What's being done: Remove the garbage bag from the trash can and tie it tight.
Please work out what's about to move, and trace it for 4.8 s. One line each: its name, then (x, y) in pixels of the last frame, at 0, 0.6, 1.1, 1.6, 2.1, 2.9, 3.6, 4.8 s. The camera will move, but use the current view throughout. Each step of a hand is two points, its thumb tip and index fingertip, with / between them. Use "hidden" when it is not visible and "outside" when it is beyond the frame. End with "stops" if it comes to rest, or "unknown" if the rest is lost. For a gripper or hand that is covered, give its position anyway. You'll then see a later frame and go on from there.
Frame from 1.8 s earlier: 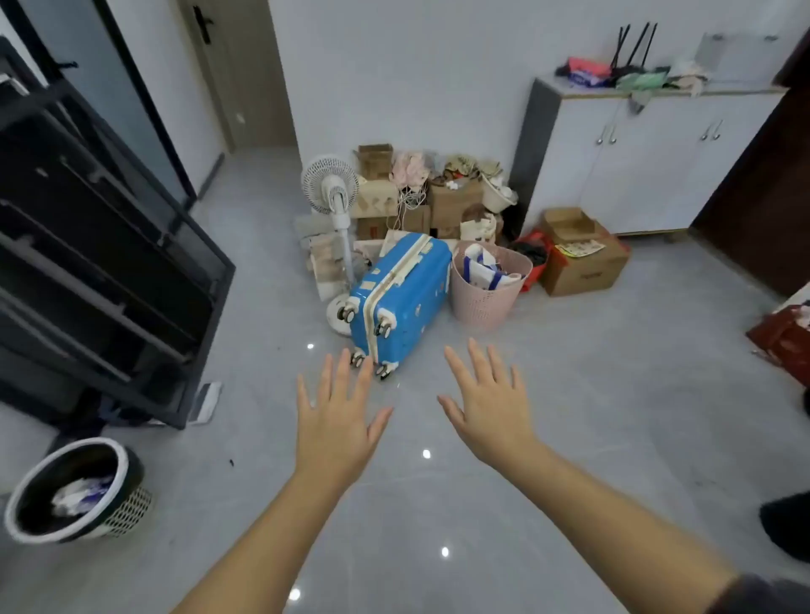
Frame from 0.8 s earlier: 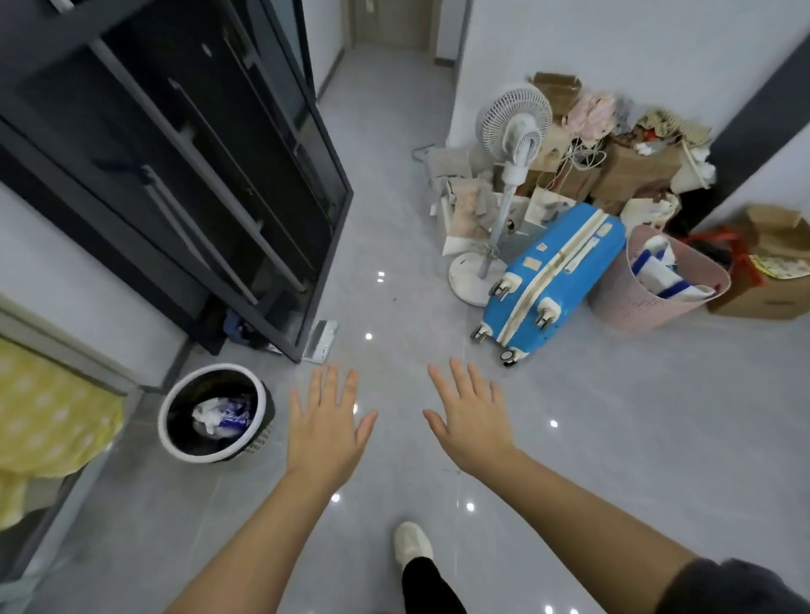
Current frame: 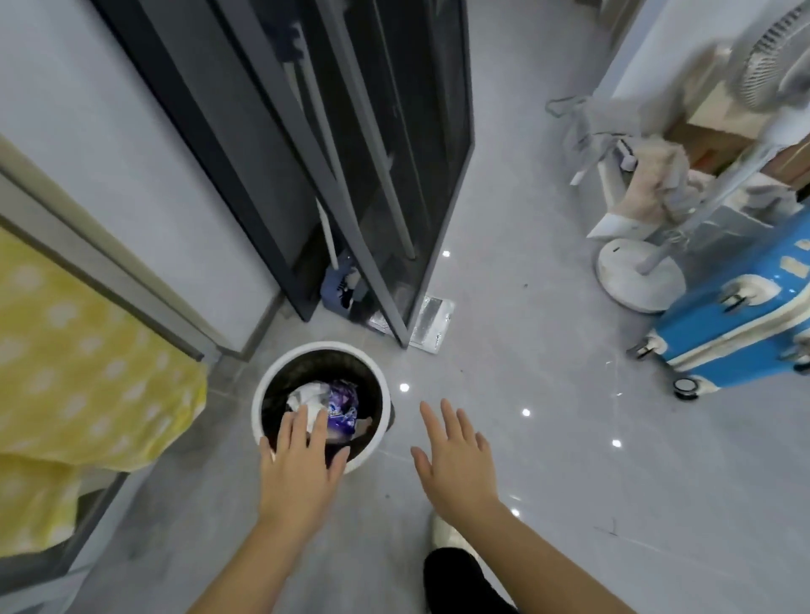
white plastic rim ring: (321, 408) (319, 414) (316, 411) (330, 398) (420, 392) (460, 428) (462, 428) (451, 439)
left hand: (346, 440)/(320, 430) (268, 431)/(250, 418) (261, 432)/(253, 409) (271, 414)/(271, 397) (368, 390)/(366, 384) (419, 436)/(416, 430) (425, 438)/(426, 423) (366, 456)/(373, 453)
right hand: (416, 443)/(426, 400) (376, 405)/(384, 389) (376, 404)/(378, 387) (393, 388)/(395, 365) (476, 393)/(482, 385) (501, 438)/(501, 439) (484, 445)/(498, 434) (386, 413)/(382, 423)

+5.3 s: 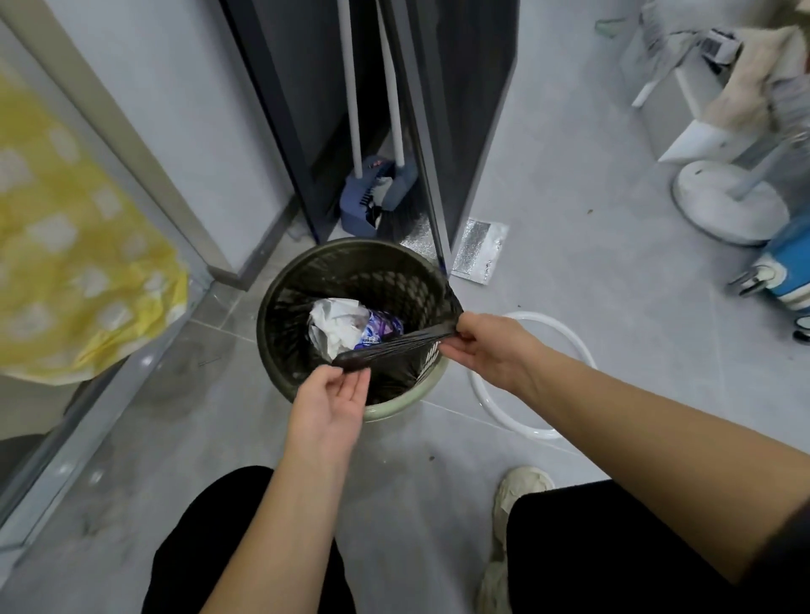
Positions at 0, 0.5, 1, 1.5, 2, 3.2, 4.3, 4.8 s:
black garbage bag: (358, 327) (357, 325) (359, 324) (362, 337) (363, 336) (366, 347) (365, 352) (365, 355)
left hand: (346, 366)/(347, 357) (288, 360)/(295, 355) (273, 329)/(289, 324) (253, 348)/(256, 339) (264, 294)/(263, 303) (295, 307)/(245, 321) (329, 332)/(341, 326) (340, 302)/(357, 294)
right hand: (448, 328)/(452, 324) (455, 311)/(446, 305) (453, 286)/(440, 281) (452, 304)/(448, 303) (430, 257)/(439, 279) (438, 276)/(479, 285) (394, 366)/(411, 315) (355, 302)/(346, 287)

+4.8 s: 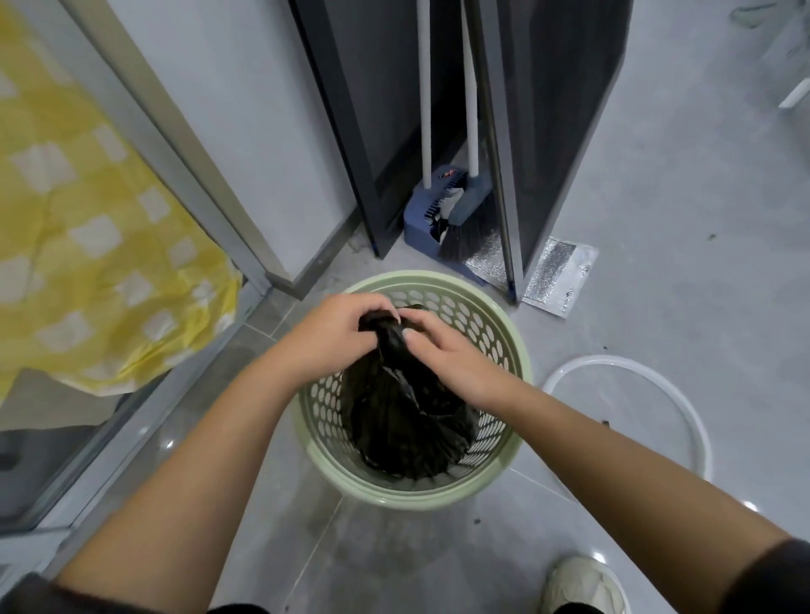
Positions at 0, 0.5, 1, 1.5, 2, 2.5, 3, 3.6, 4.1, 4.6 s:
white plastic rim ring: (624, 437) (624, 437) (624, 437) (624, 437) (624, 437) (624, 437) (624, 437) (618, 432) (623, 394) (545, 308)
black garbage bag: (405, 399) (404, 402) (392, 398) (366, 331) (493, 281) (741, 422) (750, 482) (740, 477) (775, 469) (779, 491)
left hand: (380, 335)/(400, 328) (384, 317)/(382, 313) (305, 356)/(307, 365) (282, 333)/(280, 349) (399, 248)/(419, 265) (624, 332)/(643, 376) (634, 415)/(630, 441) (562, 422)/(545, 413) (590, 367)/(574, 351) (481, 284)/(455, 273)
right hand: (397, 337)/(390, 316) (368, 347)/(363, 350) (362, 316)/(358, 339) (353, 146)/(376, 177) outside/(608, 33) outside (794, 385)/(776, 407) (783, 386)/(758, 402) outside outside

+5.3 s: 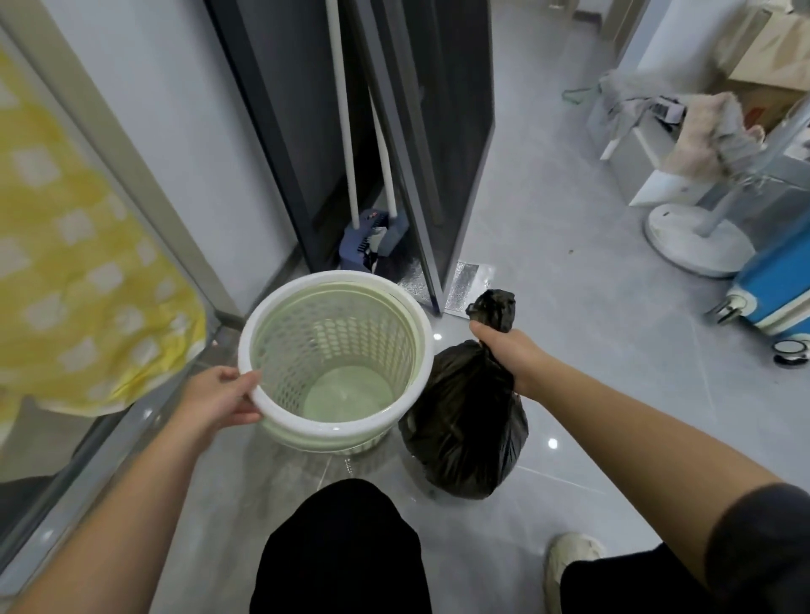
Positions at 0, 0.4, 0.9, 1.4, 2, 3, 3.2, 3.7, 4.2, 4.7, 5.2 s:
black garbage bag: (464, 411) (446, 428) (439, 420) (500, 403) (526, 391) (525, 387) (523, 385) (519, 374) (522, 380) (522, 389) (526, 394)
left hand: (258, 373)/(252, 380) (253, 389)/(248, 402) (275, 360)/(242, 351) (438, 345)/(433, 339) (502, 361)/(500, 359) (534, 359)/(522, 334) (532, 399)/(536, 344) (475, 334)/(499, 327) (504, 331)/(507, 341) (526, 363)/(513, 356) (521, 339)/(520, 342)
right hand: (466, 321)/(466, 340) (408, 354)/(422, 372) (426, 346)/(433, 362) (502, 330)/(497, 348) (539, 330)/(528, 341) (545, 329)/(522, 342) (547, 352)/(533, 340) (581, 326)/(561, 333) (562, 324)/(549, 323) (554, 338)/(542, 352) (539, 336)/(531, 351)

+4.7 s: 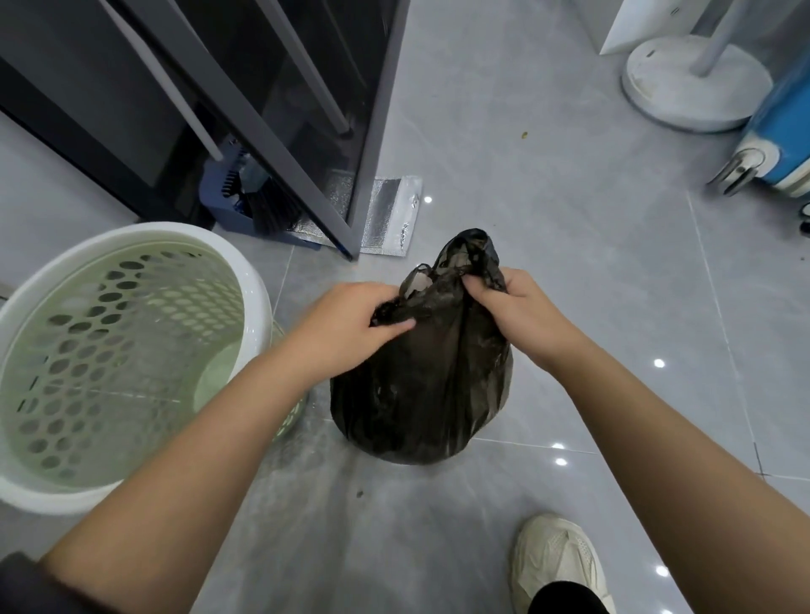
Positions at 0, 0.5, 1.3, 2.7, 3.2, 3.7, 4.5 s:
black garbage bag: (421, 365) (420, 378) (402, 403) (472, 408) (469, 409) (468, 409) (463, 404)
left hand: (421, 325)/(406, 314) (401, 290)/(398, 296) (377, 282)/(373, 296) (416, 379)/(451, 318) (392, 345)/(392, 359) (382, 349)/(386, 364) (408, 358)/(400, 383)
right hand: (461, 276)/(450, 299) (437, 276)/(424, 305) (376, 341)/(373, 335) (433, 397)/(435, 381) (417, 363)/(427, 378) (412, 366)/(429, 376) (441, 381)/(447, 370)

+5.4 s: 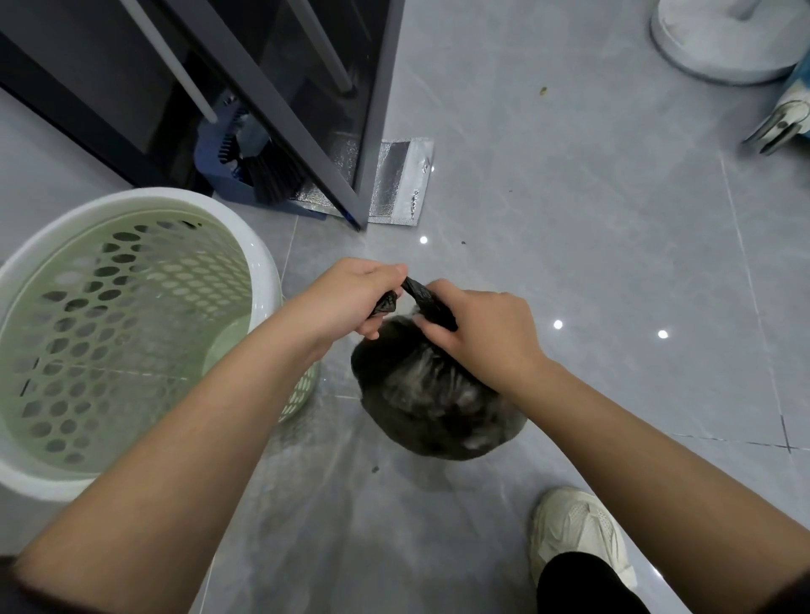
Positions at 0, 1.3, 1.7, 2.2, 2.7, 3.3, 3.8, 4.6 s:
black garbage bag: (434, 384) (426, 347) (416, 351) (418, 343) (413, 352) (426, 371) (424, 333) (426, 327)
left hand: (408, 267)/(397, 299) (401, 262)/(394, 295) (400, 260)/(395, 294) (395, 262)/(387, 299) (396, 266)/(390, 301) (397, 267)/(390, 303) (399, 283)/(389, 313) (445, 349)/(428, 368)
right hand: (416, 314)/(435, 302) (415, 307)/(440, 301) (398, 306)/(432, 307) (402, 307)/(430, 303) (399, 310)/(425, 303) (399, 311)/(405, 292) (426, 307)/(440, 305) (445, 291)/(443, 298)

